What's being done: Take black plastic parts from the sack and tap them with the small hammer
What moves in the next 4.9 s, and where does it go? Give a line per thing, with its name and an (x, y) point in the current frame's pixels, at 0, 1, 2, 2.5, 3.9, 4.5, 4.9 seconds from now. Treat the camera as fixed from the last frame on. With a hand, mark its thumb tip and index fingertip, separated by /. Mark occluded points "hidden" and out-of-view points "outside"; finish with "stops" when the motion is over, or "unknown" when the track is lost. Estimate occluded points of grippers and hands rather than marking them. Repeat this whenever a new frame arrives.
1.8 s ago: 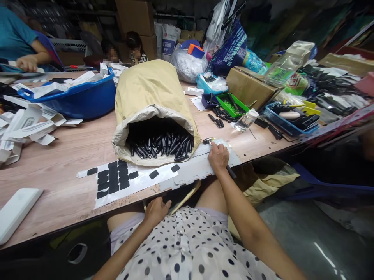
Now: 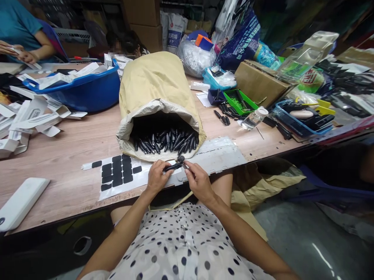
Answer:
small hammer: (186, 166) (217, 143) (214, 142) (213, 143) (186, 164) (182, 169) (219, 144)
left hand: (170, 169)/(171, 167) (171, 169)/(172, 167) (173, 195)/(173, 202) (169, 165)/(170, 165) (171, 168)/(173, 164) stops
right hand: (187, 170)/(181, 162) (218, 146)/(215, 140) (215, 146)/(214, 141) (214, 146)/(213, 141) (189, 168)/(181, 160) (186, 171)/(178, 164) (220, 149)/(217, 142)

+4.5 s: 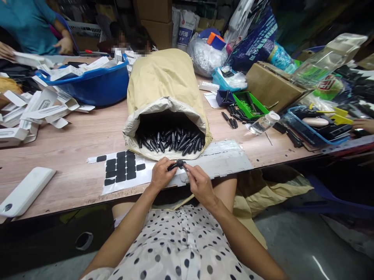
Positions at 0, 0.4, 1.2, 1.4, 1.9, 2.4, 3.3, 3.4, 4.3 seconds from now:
small hammer: (185, 170) (224, 147) (221, 146) (221, 147) (220, 146) (221, 146) (186, 166) (187, 165) (221, 145)
left hand: (174, 167)/(177, 164) (175, 166)/(176, 164) (176, 202)/(175, 199) (185, 179)/(185, 183) (168, 135)/(169, 133) (172, 169)/(173, 165) (175, 165)/(176, 162) (175, 165)/(176, 163) (179, 174)/(181, 171)
right hand: (189, 172)/(181, 164) (225, 151)/(222, 144) (222, 152)/(221, 145) (221, 153)/(221, 145) (220, 153)/(220, 145) (220, 152)/(220, 145) (190, 169)/(183, 161) (190, 168)/(183, 160) (222, 150)/(219, 144)

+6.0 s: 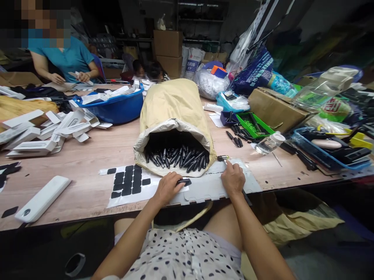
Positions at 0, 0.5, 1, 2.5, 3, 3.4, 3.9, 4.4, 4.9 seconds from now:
small hammer: (226, 163) (208, 178) (193, 185) (227, 164) (228, 165) (228, 165) (215, 175) (193, 185) (205, 175)
black plastic part: hidden hidden hidden hidden (165, 152) (182, 176) (181, 181) stops
left hand: (182, 183)/(182, 183) (181, 183)/(183, 180) (181, 184)/(184, 181) (186, 219)/(184, 221) (165, 153)/(164, 152) (179, 178)/(181, 176) (180, 183)/(182, 180) stops
right hand: (227, 168)/(224, 162) (207, 181)/(203, 174) (196, 189)/(189, 180) (229, 171)/(228, 164) (229, 171)/(227, 163) (228, 171)/(227, 163) (215, 179)/(212, 171) (196, 189)/(190, 181) (208, 179)/(202, 171)

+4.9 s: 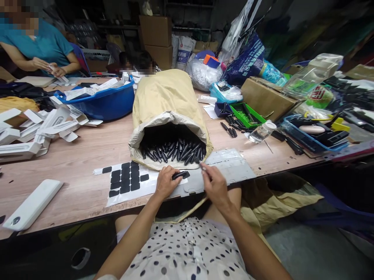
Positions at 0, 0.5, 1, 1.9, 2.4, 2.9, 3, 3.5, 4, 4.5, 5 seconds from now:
small hammer: (202, 166) (220, 154) (219, 154) (219, 153) (220, 154) (225, 157) (216, 164) (191, 176) (201, 168) (222, 154) (220, 155)
black plastic part: (179, 175) (183, 183) hidden hidden hidden hidden hidden hidden hidden hidden hidden
black plastic part: hidden hidden hidden hidden (172, 163) (177, 174) (178, 174) (179, 174) (180, 174) (179, 177) hidden
left hand: (178, 176)/(180, 173) (183, 187)/(185, 185) (181, 210)/(181, 207) (151, 153)/(151, 153) (170, 164)/(170, 159) (177, 176)/(178, 174) (177, 176)/(179, 174) (179, 176)/(180, 174) (179, 176)/(180, 175) (180, 181)/(181, 179) (180, 205)/(176, 214)
right hand: (205, 170)/(198, 163) (220, 159)/(217, 153) (220, 159)/(218, 153) (220, 160)/(218, 153) (220, 160)/(218, 153) (223, 161)/(220, 154) (215, 167)/(211, 160) (194, 179)/(187, 171) (203, 172)/(198, 162) (224, 160)/(221, 153) (222, 160)/(220, 153)

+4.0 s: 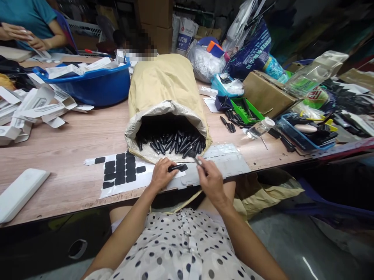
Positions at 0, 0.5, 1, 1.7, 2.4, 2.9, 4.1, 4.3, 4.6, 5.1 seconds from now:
small hammer: (198, 162) (218, 149) (217, 150) (216, 150) (217, 150) (195, 168) (219, 149) stops
black plastic part: hidden hidden hidden (159, 149) (175, 164) (174, 165) (176, 166) (177, 172) (173, 199) hidden
left hand: (176, 169)/(176, 168) (176, 174)/(177, 173) (175, 197)/(170, 206) (156, 151)/(162, 148) (174, 166)/(176, 164) (175, 166)/(176, 163) (175, 167)/(177, 164) (177, 175)/(180, 173) (172, 201)/(174, 202) (157, 153)/(154, 155)
right hand: (200, 166)/(195, 156) (220, 155)/(217, 148) (218, 155)/(217, 148) (217, 155)/(216, 148) (217, 154)/(215, 148) (196, 171)/(192, 162) (221, 154)/(218, 148) stops

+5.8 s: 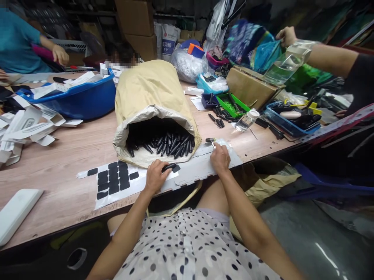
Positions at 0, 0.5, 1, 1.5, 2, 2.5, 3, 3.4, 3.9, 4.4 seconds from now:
small hammer: (213, 145) (183, 167) (178, 172) (211, 147) (209, 147) (209, 147) (209, 147) (209, 147) (214, 152) (183, 171)
black plastic part: (169, 166) (171, 166) (171, 167) (171, 167) (178, 200) hidden hidden hidden hidden hidden
black plastic part: hidden hidden hidden hidden hidden hidden hidden (165, 160) (171, 167) (170, 168)
left hand: (169, 168)/(170, 165) (170, 169)/(172, 166) (170, 169)/(172, 167) (170, 168)/(171, 166) (176, 203)/(179, 199) (175, 206)/(177, 203) (149, 145)/(147, 151) (163, 161)/(163, 160) (171, 169)/(172, 166) (172, 169)/(174, 167)
right hand: (216, 150)/(213, 143) (185, 171)/(179, 163) (181, 173)/(174, 167) (213, 151)/(210, 145) (211, 151)/(209, 145) (211, 151)/(208, 145) (211, 151)/(208, 146) (211, 151)/(208, 146) (210, 156)/(209, 148) (186, 172)/(179, 165)

